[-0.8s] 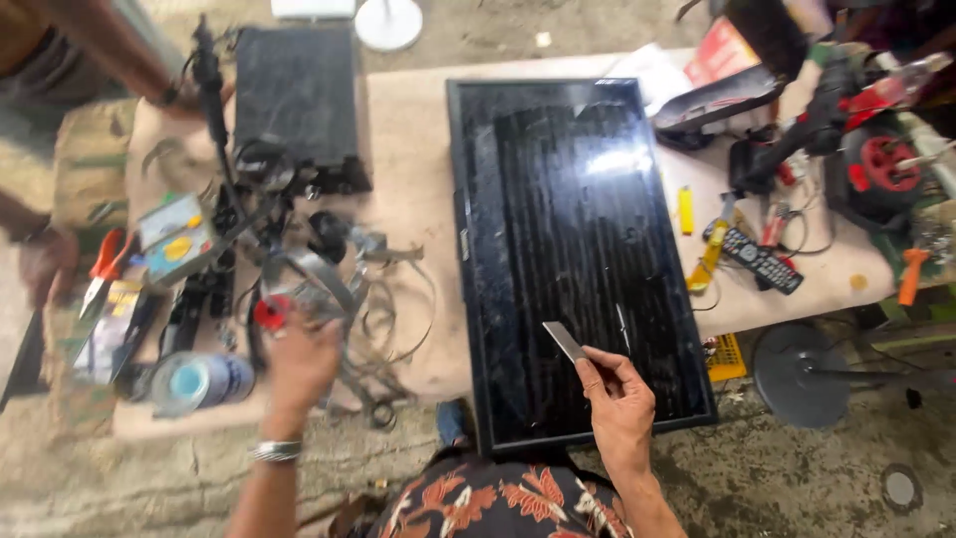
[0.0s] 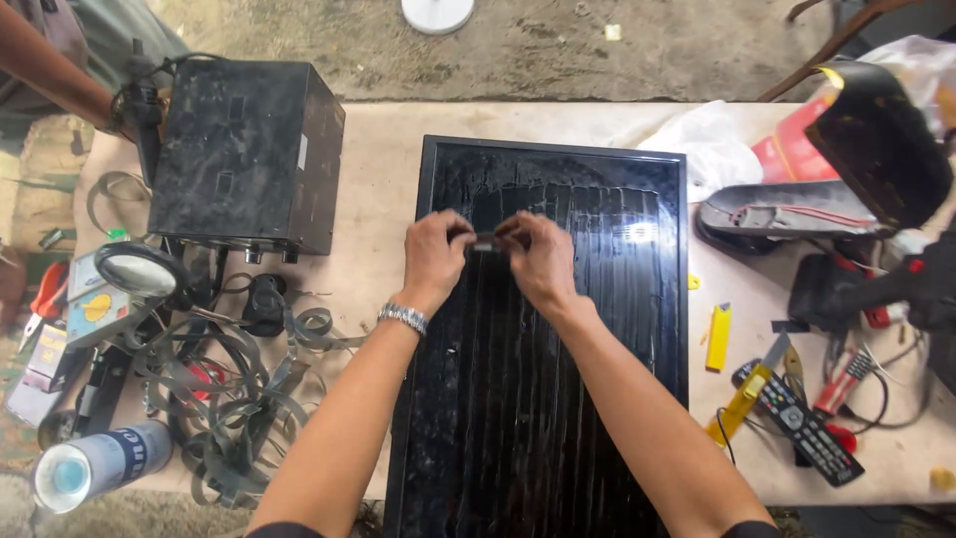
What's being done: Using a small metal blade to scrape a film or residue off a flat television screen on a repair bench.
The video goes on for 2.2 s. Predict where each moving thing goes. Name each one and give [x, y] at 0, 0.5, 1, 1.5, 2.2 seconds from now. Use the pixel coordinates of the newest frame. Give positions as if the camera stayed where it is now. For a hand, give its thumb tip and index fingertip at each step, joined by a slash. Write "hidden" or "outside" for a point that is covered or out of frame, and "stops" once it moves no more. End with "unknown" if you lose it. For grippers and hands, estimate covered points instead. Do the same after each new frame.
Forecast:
small metal blade: [485, 239] [484, 241] [478, 335] [476, 401] [465, 507]
left hand: [471, 234]/[474, 233] [475, 232]/[471, 237] [476, 322]/[462, 332] [476, 388]/[459, 393] [466, 484]/[451, 485]
right hand: [503, 237]/[499, 232] [499, 242]/[498, 242] [492, 338]/[493, 343] [486, 409]/[488, 414] [476, 527]/[476, 533]

